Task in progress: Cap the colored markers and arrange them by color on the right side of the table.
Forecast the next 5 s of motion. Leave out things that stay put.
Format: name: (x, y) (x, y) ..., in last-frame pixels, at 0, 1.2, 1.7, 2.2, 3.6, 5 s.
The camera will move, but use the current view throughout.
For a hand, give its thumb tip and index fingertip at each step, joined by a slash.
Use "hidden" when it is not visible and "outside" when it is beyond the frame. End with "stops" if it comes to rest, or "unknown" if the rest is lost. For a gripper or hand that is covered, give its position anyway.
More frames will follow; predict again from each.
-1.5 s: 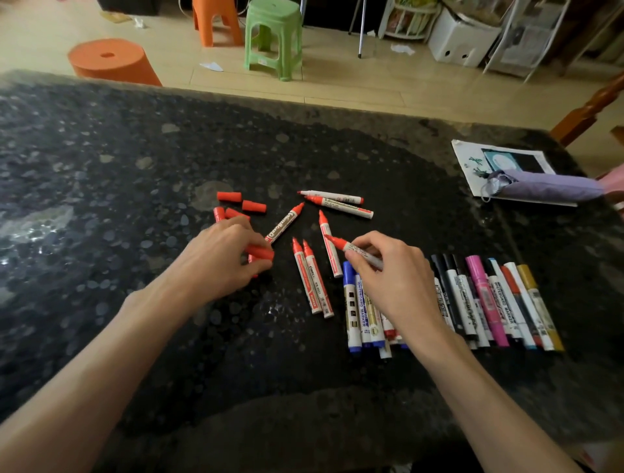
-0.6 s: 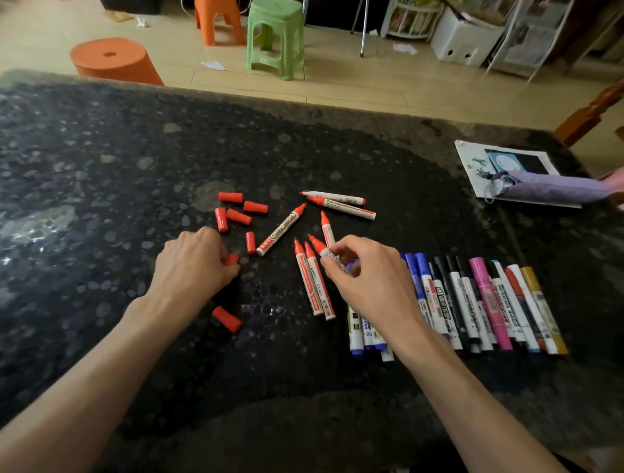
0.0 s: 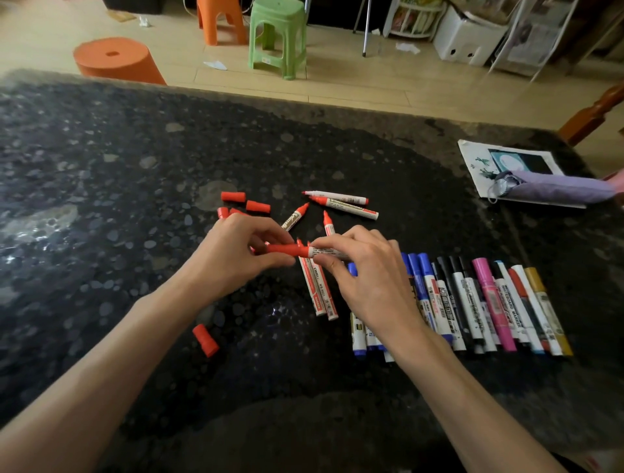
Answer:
red whiteboard marker: (330, 254) (336, 253) (347, 253) (357, 249) (352, 250) (350, 254)
red marker cap: (223, 213) (223, 213) (223, 213) (223, 213) (223, 213) (301, 254)
slim red marker cap: (254, 241) (254, 241) (246, 237) (299, 249) (244, 249) hidden
red marker cap: (281, 250) (247, 273) stops
left hand: (295, 261)/(294, 246) (259, 244)/(263, 227) (251, 245)/(245, 224) (310, 260)/(314, 245) (251, 250)/(253, 242) (299, 260)/(305, 253)
right hand: (316, 252)/(311, 238) (328, 250)/(328, 237) (338, 262)/(339, 243) (347, 258)/(351, 242) (348, 251)/(346, 239) (345, 257)/(340, 242)

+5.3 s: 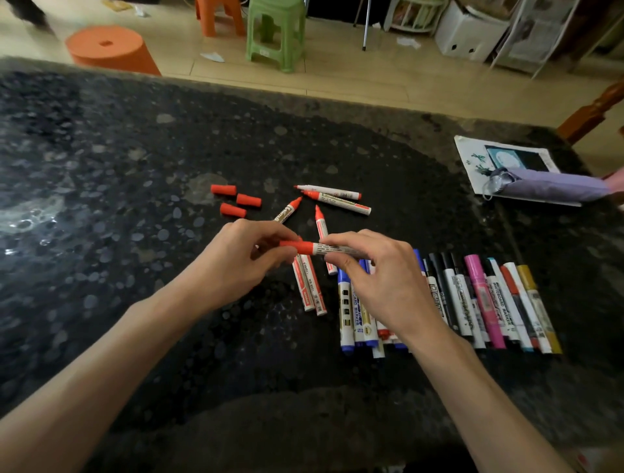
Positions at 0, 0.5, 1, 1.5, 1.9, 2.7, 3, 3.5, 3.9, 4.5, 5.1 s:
red whiteboard marker: (333, 250) (328, 257) (406, 284) (401, 285) stops
red marker with white barrel: (301, 278) (301, 278) (301, 278) (301, 278) (301, 278) (305, 250) (307, 232) (306, 238) (306, 244) (321, 268) (413, 291)
red marker cap: (296, 248) (298, 253) (396, 247) (393, 251) stops
red marker cap: (233, 285) (233, 285) (233, 285) (233, 285) (218, 287) (223, 241) (225, 232) (241, 237) (261, 241) (283, 259) (405, 257)
left hand: (294, 250)/(304, 247) (296, 253)/(309, 247) (261, 221)/(272, 206) (233, 242)/(233, 239) (245, 295)/(247, 273) (250, 248)/(250, 241) (254, 239)/(254, 234) (261, 244)/(264, 239) (272, 240)/(281, 239) (293, 261)/(301, 252) (281, 231)/(296, 217)
right hand: (329, 253)/(323, 235) (324, 257)/(320, 241) (397, 263)/(407, 263) (363, 247)/(367, 241) (281, 274)/(302, 269) (299, 247)/(310, 253) (317, 237)/(306, 230) (321, 237)/(306, 230) (299, 246)/(295, 234) (310, 267)/(307, 257) (406, 265)/(419, 266)

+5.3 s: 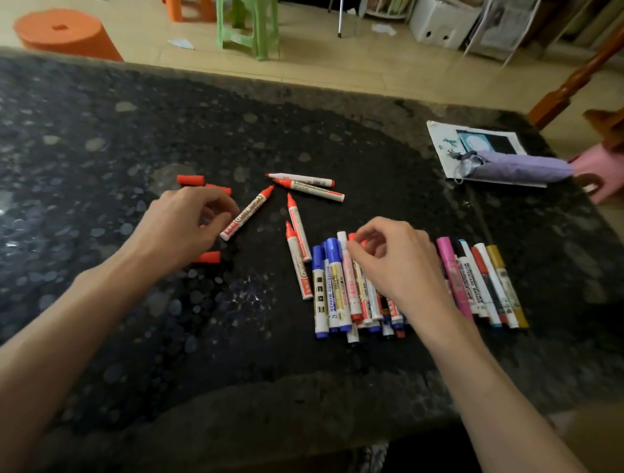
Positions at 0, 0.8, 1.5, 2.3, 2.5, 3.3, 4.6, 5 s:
red marker with white barrel: (298, 260) (257, 261) (265, 238) (270, 252) (297, 251) (398, 275) (391, 268) (391, 268)
red marker with black lettering: (247, 213) (247, 213) (247, 213) (247, 213) (247, 213) (247, 213) (255, 239) (286, 220)
slim red marker cap: (189, 233) (189, 233) (189, 233) (189, 233) (189, 233) (189, 233) (198, 233) (208, 231)
red marker cap: (207, 257) (208, 248) (228, 240) (246, 251) (263, 244) (388, 242) (381, 235) (381, 235)
left hand: (227, 217)/(238, 214) (217, 259)/(208, 246) (231, 249)/(235, 237) (245, 250)/(258, 252) (270, 246)/(281, 234) (280, 227)/(296, 211) (206, 236)/(201, 230) (215, 223)/(217, 218)
right hand: (347, 240)/(354, 237) (253, 266)/(264, 258) (273, 243)/(264, 236) (286, 254)/(272, 244) (287, 256)/(290, 249) (390, 255)/(401, 253) (243, 240)/(255, 227) (280, 225)/(284, 222)

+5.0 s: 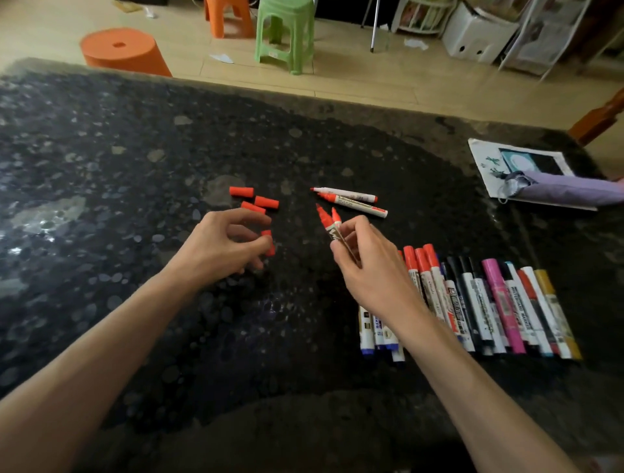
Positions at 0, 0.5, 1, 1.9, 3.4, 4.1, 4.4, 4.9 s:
red marker with black lettering: (337, 236) (370, 239) (324, 248) (326, 262) stops
slim white marker with red tip: (345, 194) (345, 194) (345, 194) (340, 193) (354, 233) (344, 247) (347, 262) (440, 314)
slim red marker cap: (268, 244) (291, 238) (282, 232) (271, 219) (300, 231) (312, 241) (317, 252) hidden
left hand: (270, 235)/(272, 231) (293, 242)/(296, 232) (288, 236)/(286, 231) (278, 224)/(278, 219) (304, 242)/(305, 229) (309, 240)/(323, 239) (317, 253)/(330, 248) (323, 244)/(340, 242)
right hand: (333, 241)/(336, 238) (372, 245)/(366, 231) (318, 246)/(330, 252) (353, 188)/(352, 181) (362, 236)/(352, 225) (351, 241)/(344, 230) (345, 264)/(341, 254) (425, 283)/(436, 277)

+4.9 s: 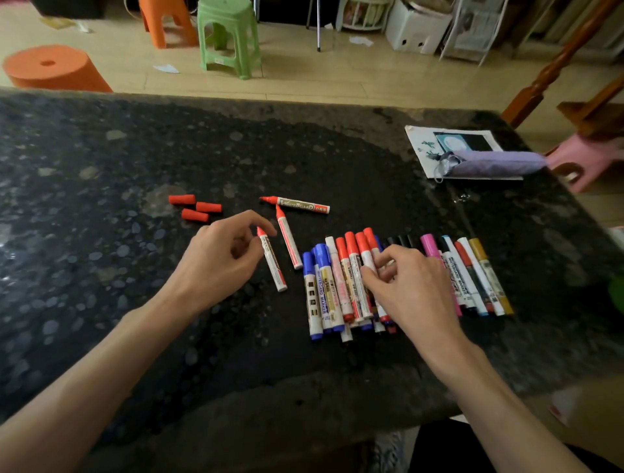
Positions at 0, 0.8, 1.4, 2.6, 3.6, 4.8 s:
red marker with black lettering: (271, 258) (271, 258) (270, 280) (272, 236) (280, 265) (331, 288)
red marker cap: (195, 216) (195, 216) (181, 233) (239, 238) (247, 255) (323, 252)
left hand: (258, 239)/(274, 236) (185, 214)/(206, 197) (204, 239)/(186, 232) (237, 242)/(243, 233) (252, 259)/(263, 243) (258, 224)/(276, 217)
right hand: (361, 264)/(372, 258) (298, 260)/(305, 243) (264, 284)/(266, 263) (279, 235)/(267, 226) (265, 263)/(270, 256) (321, 259)/(335, 248)

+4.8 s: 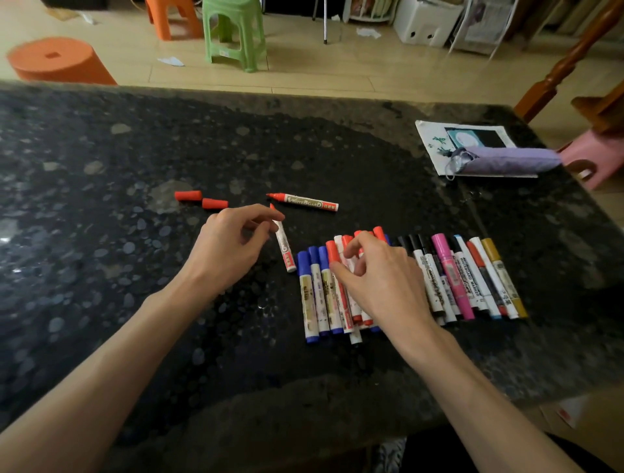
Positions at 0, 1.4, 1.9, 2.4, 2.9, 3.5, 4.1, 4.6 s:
red marker with striped white barrel: (283, 240) (279, 223) (280, 237) (297, 247) (384, 272) hidden hidden hidden
red marker with black lettering: (341, 289) (332, 298) stops
red marker with gold label: (304, 201) (304, 201) (304, 201) (304, 201) (304, 201) (304, 201) (293, 217) (301, 221)
red marker cap: (187, 196) (187, 196) (187, 196) (187, 196) (187, 196) (187, 196) (188, 224) (237, 226)
red marker cap: (215, 204) (234, 219) (254, 241) (271, 248) (368, 236) (361, 240) hidden hidden
left hand: (265, 222)/(284, 214) (229, 221)/(237, 220) (250, 238)/(255, 245) (270, 244)/(278, 245) (272, 219)/(288, 197) (229, 212)/(244, 194) (205, 232)/(193, 217) (253, 235)/(258, 225)
right hand: (330, 258)/(344, 247) (289, 226)/(276, 215) (286, 235)/(276, 223) (302, 246)/(289, 235) (369, 257)/(378, 248) (340, 234)/(347, 213) (296, 216)/(290, 205) (320, 225)/(302, 210)

